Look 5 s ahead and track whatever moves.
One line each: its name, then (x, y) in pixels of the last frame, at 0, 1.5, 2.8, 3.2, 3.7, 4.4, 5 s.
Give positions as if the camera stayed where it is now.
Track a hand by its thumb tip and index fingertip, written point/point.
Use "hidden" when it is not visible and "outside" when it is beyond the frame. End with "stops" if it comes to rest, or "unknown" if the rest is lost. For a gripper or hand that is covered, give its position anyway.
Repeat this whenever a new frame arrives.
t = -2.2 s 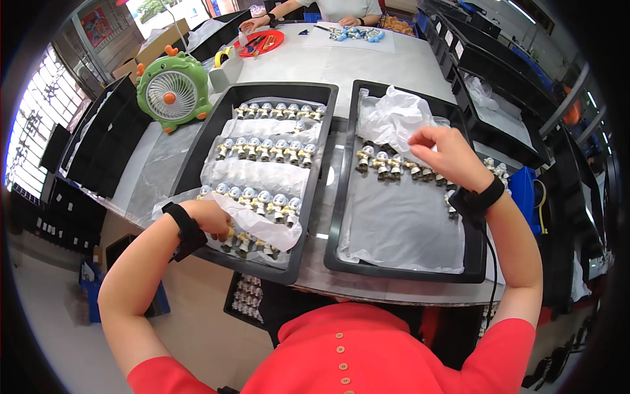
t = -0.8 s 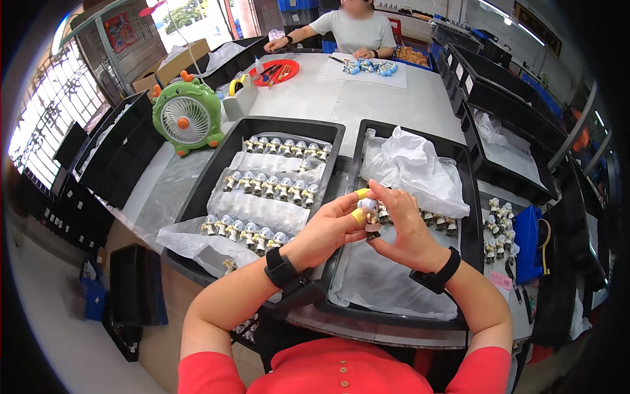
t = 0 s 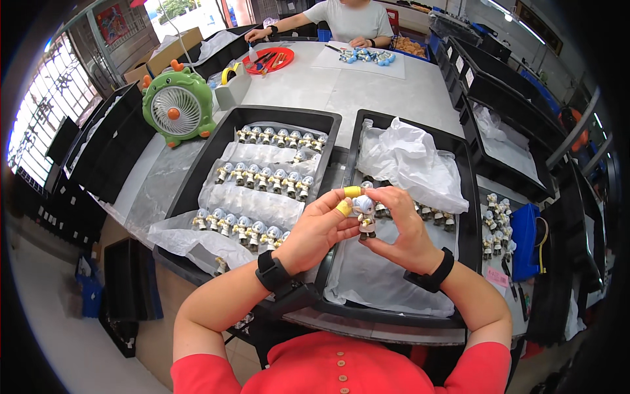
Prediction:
small white and gold figurine with pale blue hair: (365, 216) (370, 228) (365, 221) (363, 217) (361, 209) (368, 217) (363, 207)
left hand: (346, 200)/(359, 191) (360, 213)/(384, 202) (352, 201)/(376, 193) (350, 201)/(370, 190) (345, 199)/(361, 189) (348, 197)/(371, 212) (349, 203)/(364, 190)
right hand: (370, 239)/(369, 191) (355, 252)/(382, 192) (356, 257)/(382, 176) (359, 251)/(380, 181) (376, 228)/(393, 192) (382, 226)/(384, 201) (361, 238)/(374, 225)

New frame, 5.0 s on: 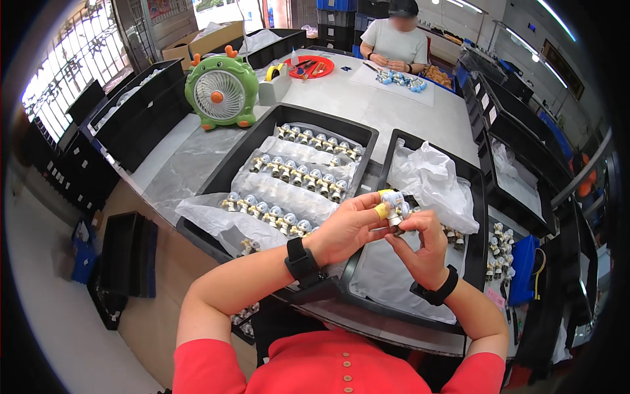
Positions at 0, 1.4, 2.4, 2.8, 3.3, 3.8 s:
small white and gold figurine with pale blue hair: (395, 211) (401, 223) (393, 205) (267, 242) (248, 248) (242, 240)
long strip of white tissue paper: (230, 224) (230, 224) (230, 224) (230, 224) (269, 224) (268, 220)
left hand: (385, 204)/(396, 197) (391, 233)/(395, 223) (380, 207)/(378, 190) (264, 242)/(275, 212) (247, 244)/(259, 235) (238, 232)/(243, 224)
right hand: (389, 238)/(403, 226) (418, 214)/(414, 207) (406, 228)/(409, 212) (332, 277)/(324, 248) (322, 228)/(315, 219) (319, 231)/(310, 224)

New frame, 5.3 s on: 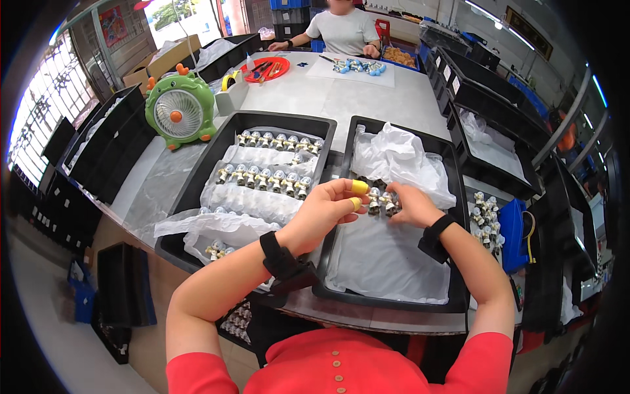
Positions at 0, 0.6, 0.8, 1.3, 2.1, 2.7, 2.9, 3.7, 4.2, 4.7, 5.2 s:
small white and gold figurine with pale blue hair: (393, 201) (368, 202) (367, 204) (360, 204) (366, 203) (367, 202) (365, 200) (370, 202) (369, 205) stops
left hand: (360, 202)/(367, 193) (372, 216)/(367, 183) (374, 221)/(366, 187) (370, 224)/(357, 190) (364, 210)/(357, 184) (355, 198)/(357, 184) (352, 197)/(355, 184) (368, 213)/(366, 190) (359, 200)/(371, 192) (355, 195)/(368, 185) (353, 197)/(369, 189)
right hand: (391, 221)/(389, 191) (367, 221)/(374, 186) (365, 225)/(371, 186) (357, 231)/(365, 189) (363, 228)/(374, 185) (365, 228)/(374, 183) (365, 227)/(372, 180) (369, 224)/(377, 184) (362, 234)/(390, 170) (363, 235)/(387, 167) (363, 234)/(385, 169)

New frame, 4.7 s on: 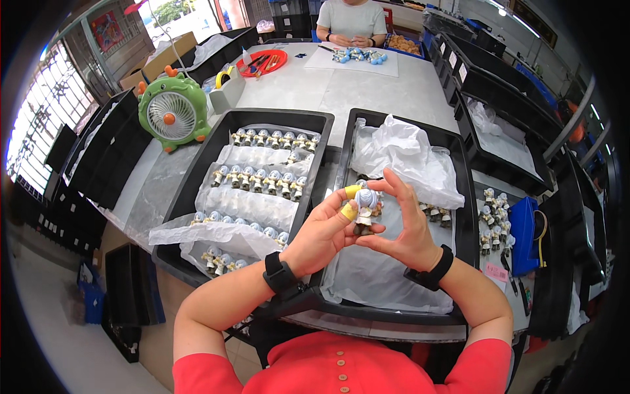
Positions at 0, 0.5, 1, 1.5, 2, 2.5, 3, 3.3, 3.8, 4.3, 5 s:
small white and gold figurine with pale blue hair: (365, 211) (365, 212) (365, 212) (367, 211) (364, 214) (367, 211) (367, 225) (246, 235) (209, 259) (195, 251) (202, 251)
long strip of white tissue paper: (225, 235) (225, 235) (225, 235) (225, 235) (225, 235) (225, 235) (225, 235) (225, 235) (245, 230) (238, 244) (233, 226)
left hand: (351, 201)/(367, 187) (350, 201)/(369, 192) (348, 200)/(369, 190) (345, 197)/(366, 194) (347, 198)/(364, 193) (364, 221)/(359, 183) (363, 237)/(364, 208) (250, 258)/(246, 215) (207, 264)/(216, 239) (195, 250)/(204, 234) (200, 252)/(203, 238)
right hand: (361, 242)/(386, 169) (361, 242)/(384, 170) (363, 241)/(380, 173) (365, 237)/(379, 176) (366, 239)/(376, 180) (371, 229)/(374, 194) (369, 230)/(375, 199) (324, 254)/(313, 244) (261, 238)/(255, 211) (249, 258)/(243, 229) (273, 247)/(278, 225)

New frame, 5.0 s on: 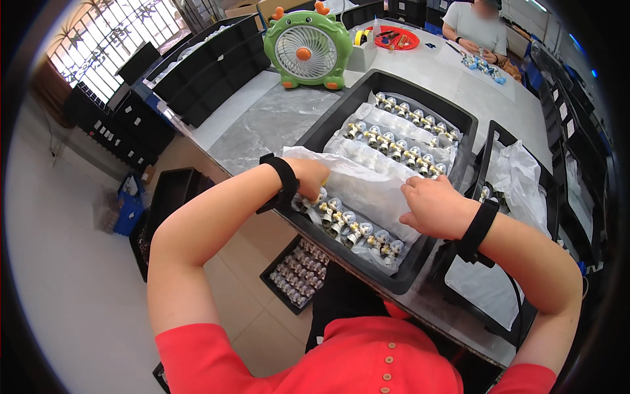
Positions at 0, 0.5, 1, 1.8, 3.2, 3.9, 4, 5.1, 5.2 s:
small white and gold figurine with pale blue hair: (309, 199) (322, 184) (314, 196) (304, 194) hidden hidden hidden hidden hidden
long strip of white tissue paper: (359, 185) (361, 186) (359, 179) (373, 190) stops
left hand: (308, 200)/(313, 186) (322, 187)/(326, 174) (310, 199)/(322, 185) (300, 194)/(306, 187) (493, 198)/(497, 185) (488, 199)/(494, 190) (488, 199)/(495, 190) (500, 224)/(500, 204) (500, 232)/(500, 209)
right hand: (405, 220)/(414, 201) (404, 223)/(412, 203) (404, 220)/(411, 198) (436, 237)/(434, 208) (490, 232)/(510, 192) (485, 238)/(516, 190) (485, 238)/(516, 190) (488, 238)/(515, 200) (485, 241)/(515, 202)

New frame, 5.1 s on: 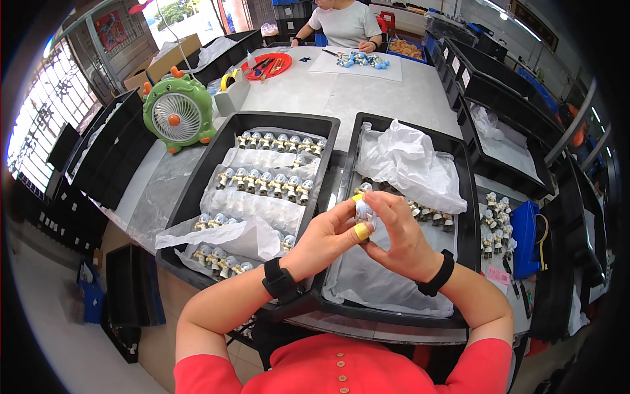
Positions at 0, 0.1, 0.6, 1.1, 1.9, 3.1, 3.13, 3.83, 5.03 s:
small white and gold figurine with pale blue hair: (364, 217) (361, 221) (362, 223) (362, 222) (363, 217) (195, 254) (196, 252) (200, 251) hidden
left hand: (367, 223)/(371, 199) (371, 231)/(375, 204) (352, 211)/(378, 205) (347, 200)/(378, 203) (351, 204)/(377, 194) (210, 255)/(204, 244) (209, 254)/(202, 242) (199, 248)/(201, 236) (197, 242)/(201, 237)
right hand: (367, 239)/(365, 194) (364, 244)/(365, 197) (360, 250)/(381, 179) (360, 251)/(382, 176) (368, 243)/(377, 179) (272, 268)/(262, 256) (267, 264)/(258, 252) (262, 244)/(257, 220) (258, 256)/(250, 235)

